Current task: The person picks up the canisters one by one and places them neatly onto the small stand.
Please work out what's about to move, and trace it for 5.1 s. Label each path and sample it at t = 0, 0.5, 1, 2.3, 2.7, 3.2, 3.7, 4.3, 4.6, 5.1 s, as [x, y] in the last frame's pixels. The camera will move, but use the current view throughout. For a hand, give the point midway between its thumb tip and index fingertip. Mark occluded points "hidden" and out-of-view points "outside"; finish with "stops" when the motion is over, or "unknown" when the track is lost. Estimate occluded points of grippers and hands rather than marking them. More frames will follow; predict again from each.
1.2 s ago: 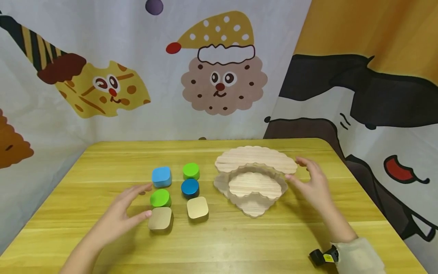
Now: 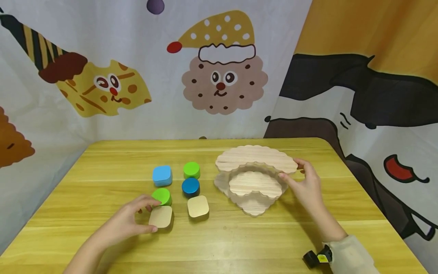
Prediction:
gold rounded-square canister: [162, 218] [161, 219] [161, 219] [193, 191] [209, 185] [230, 175] [253, 165] [272, 158] [280, 157] [287, 157]
left hand: [161, 218] [162, 221] [162, 220] [193, 191] [210, 184] [230, 173] [254, 163] [273, 155] [280, 154] [289, 154]

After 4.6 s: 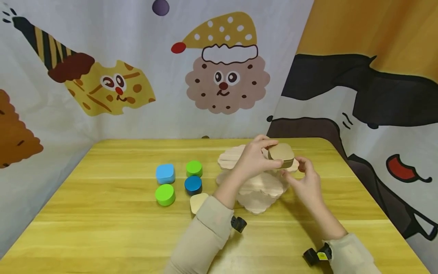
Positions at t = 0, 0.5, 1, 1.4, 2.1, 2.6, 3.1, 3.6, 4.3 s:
gold rounded-square canister: [281, 155] [289, 156] stops
left hand: [282, 152] [290, 152] [292, 152] [293, 153] [279, 157] [249, 168] [209, 174] [176, 181] [168, 187]

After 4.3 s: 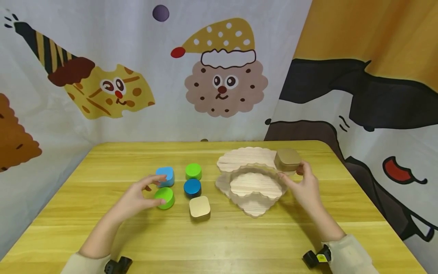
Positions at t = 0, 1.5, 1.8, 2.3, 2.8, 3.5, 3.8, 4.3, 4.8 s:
green round canister: [164, 198] [164, 197] [164, 195] [171, 188] [183, 179] [206, 165] [221, 161] [234, 155] [250, 145]
left hand: [167, 190] [166, 196] [167, 194] [173, 187] [186, 178] [210, 164] [225, 159] [238, 152] [254, 143]

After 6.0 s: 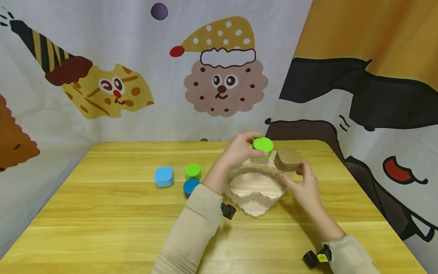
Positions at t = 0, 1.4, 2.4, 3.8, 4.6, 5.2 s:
left hand: [268, 146] [261, 145] [204, 154] [164, 163] [164, 173] [164, 173]

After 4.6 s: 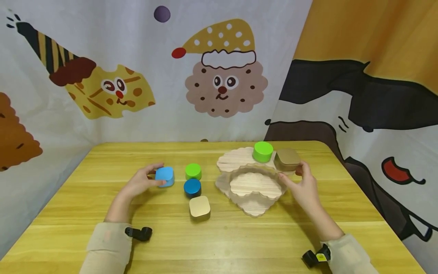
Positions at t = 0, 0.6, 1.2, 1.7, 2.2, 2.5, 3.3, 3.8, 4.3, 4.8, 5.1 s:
light blue rounded-square canister: [165, 177] [165, 177] [168, 170] [176, 163] [191, 157] [205, 153] [235, 146] [242, 145] [244, 149] stops
left hand: [165, 173] [165, 173] [170, 166] [178, 160] [194, 155] [207, 150] [236, 144] [244, 142] stops

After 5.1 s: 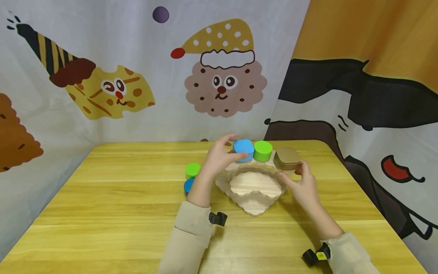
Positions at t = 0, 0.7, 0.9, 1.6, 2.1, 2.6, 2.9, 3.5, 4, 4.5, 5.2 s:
gold rounded-square canister: [200, 208] [200, 208] [200, 208] [200, 208] [200, 208] [200, 208] [200, 208] [201, 209] [203, 205] [208, 187] [218, 162]
left hand: [244, 144] [214, 149] [207, 151] [199, 181] [198, 195] [202, 204] [203, 206] [203, 207] [206, 204] [210, 184] [220, 158]

